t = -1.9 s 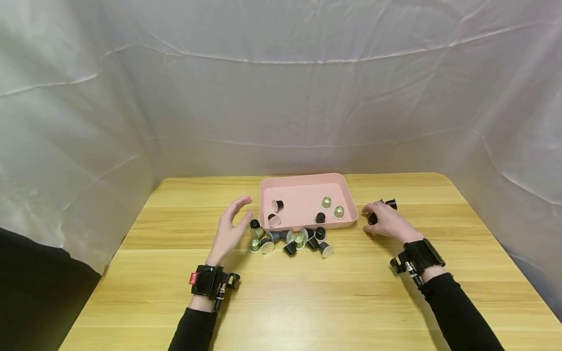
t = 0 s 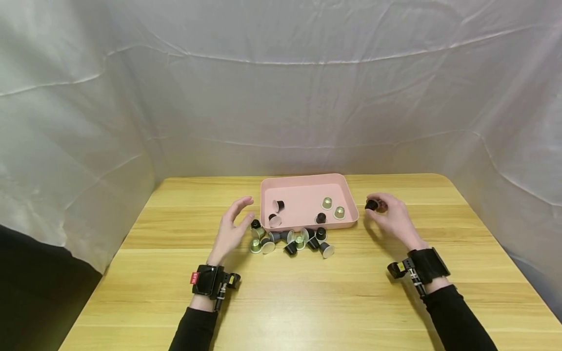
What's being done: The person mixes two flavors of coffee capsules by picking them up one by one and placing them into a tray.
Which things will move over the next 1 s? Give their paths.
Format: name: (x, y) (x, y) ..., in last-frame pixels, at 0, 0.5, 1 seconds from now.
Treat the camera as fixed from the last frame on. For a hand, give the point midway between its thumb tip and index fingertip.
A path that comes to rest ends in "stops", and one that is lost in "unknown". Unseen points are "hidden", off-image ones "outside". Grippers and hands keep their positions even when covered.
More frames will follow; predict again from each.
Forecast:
black coffee capsule: (371, 205) (364, 196) (354, 190)
right hand: (366, 205) (359, 196) (349, 187)

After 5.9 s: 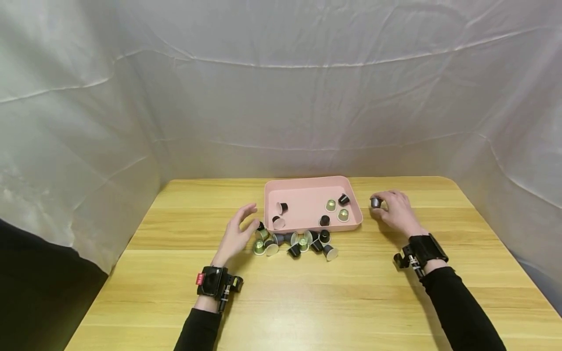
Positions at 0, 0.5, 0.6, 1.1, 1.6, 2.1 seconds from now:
gray-blue coffee capsule: (376, 203) (373, 203) (371, 204) (363, 206) (347, 206) (332, 204)
right hand: (370, 204) (366, 204) (365, 205) (358, 207) (343, 209) (329, 208)

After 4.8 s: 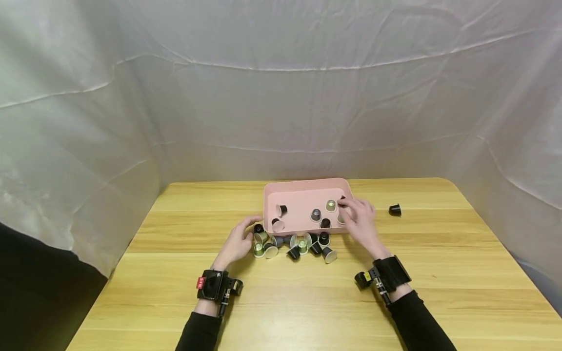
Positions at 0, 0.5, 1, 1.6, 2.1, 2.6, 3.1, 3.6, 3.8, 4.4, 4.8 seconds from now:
black coffee capsule: (258, 229) (258, 229) (258, 228) (254, 233) (249, 236) (246, 235) (245, 234) (246, 229) (249, 224) (271, 216) (283, 213)
left hand: (253, 226) (255, 229) (254, 230) (252, 233) (250, 236) (246, 236) (246, 234) (248, 228) (251, 224) (275, 215) (286, 213)
right hand: (337, 206) (352, 207) (355, 208) (355, 209) stops

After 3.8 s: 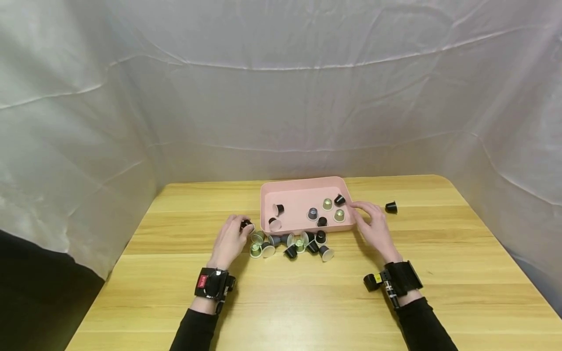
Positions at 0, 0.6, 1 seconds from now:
black coffee capsule: (246, 224) (268, 215) (280, 212)
left hand: (248, 223) (272, 214) (282, 212)

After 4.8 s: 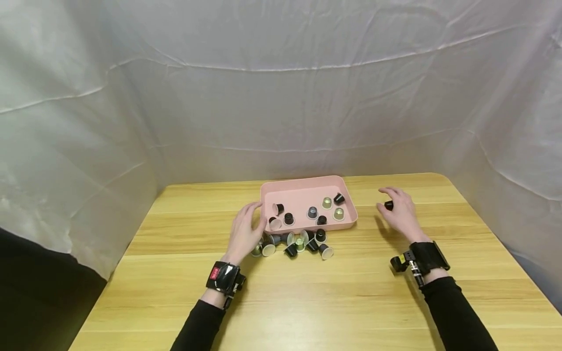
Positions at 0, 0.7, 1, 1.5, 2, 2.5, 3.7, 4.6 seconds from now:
black coffee capsule: (389, 205) (389, 205) (389, 205) (388, 203) (390, 202) (388, 201) (370, 196) (349, 193)
right hand: (377, 198) (380, 200) (380, 199) (379, 201) (383, 202) (381, 201) (361, 196) (341, 195)

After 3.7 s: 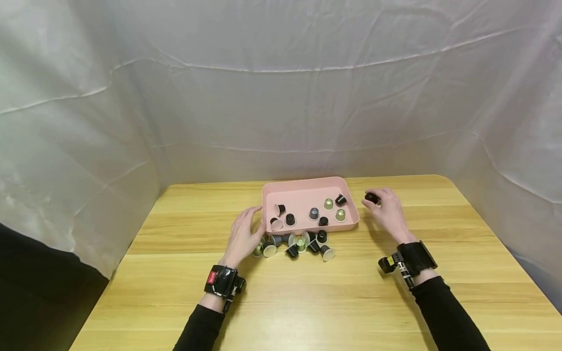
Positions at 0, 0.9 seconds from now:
black coffee capsule: (371, 198) (351, 195)
right hand: (363, 197) (342, 196)

